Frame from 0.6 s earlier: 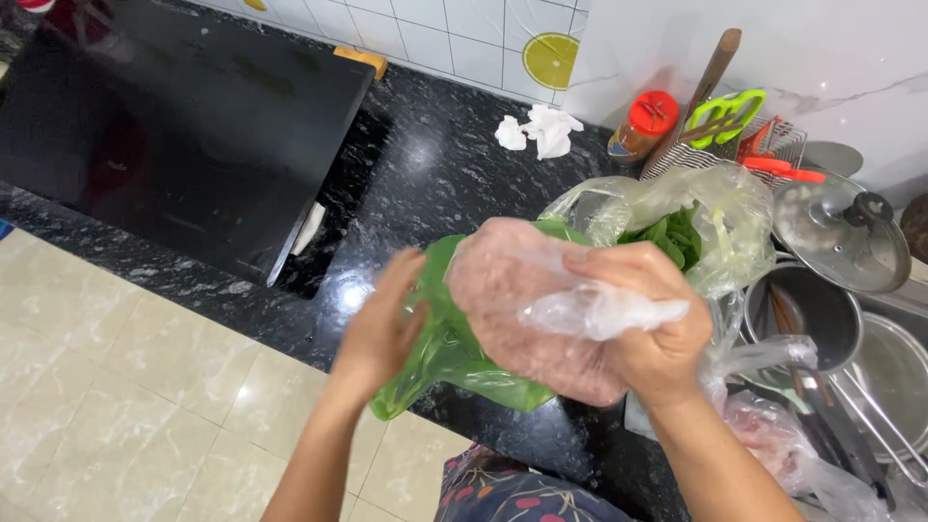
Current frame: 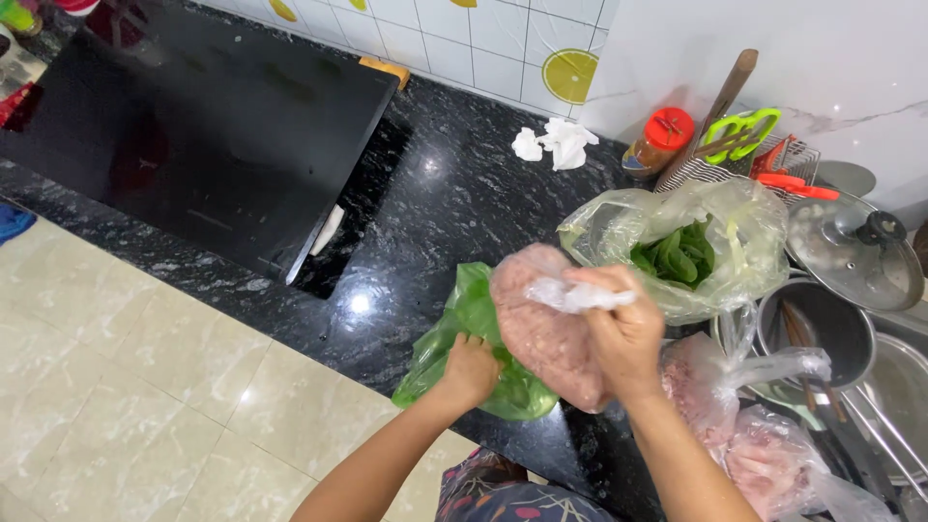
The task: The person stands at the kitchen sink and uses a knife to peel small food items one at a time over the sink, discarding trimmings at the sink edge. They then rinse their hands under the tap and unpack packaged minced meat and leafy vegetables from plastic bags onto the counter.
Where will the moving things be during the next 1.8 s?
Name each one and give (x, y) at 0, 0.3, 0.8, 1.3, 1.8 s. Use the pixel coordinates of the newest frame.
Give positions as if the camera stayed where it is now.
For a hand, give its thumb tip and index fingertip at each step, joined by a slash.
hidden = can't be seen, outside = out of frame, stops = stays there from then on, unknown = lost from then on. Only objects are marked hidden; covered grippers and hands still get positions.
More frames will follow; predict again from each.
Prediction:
clear bag of pale minced meat: (551, 325) (525, 331) (540, 327) (557, 333) (519, 343)
green plastic bag: (476, 345) (489, 350) (492, 362) (477, 344) (477, 344)
left hand: (491, 369)/(493, 364) (478, 364)/(481, 359) (462, 360)/(460, 344) (449, 370)/(440, 363) (484, 412)/(465, 392)
right hand: (583, 292)/(572, 279) (539, 321)/(531, 308) (528, 376)/(536, 335) (545, 421)/(541, 408) (521, 347)/(515, 310)

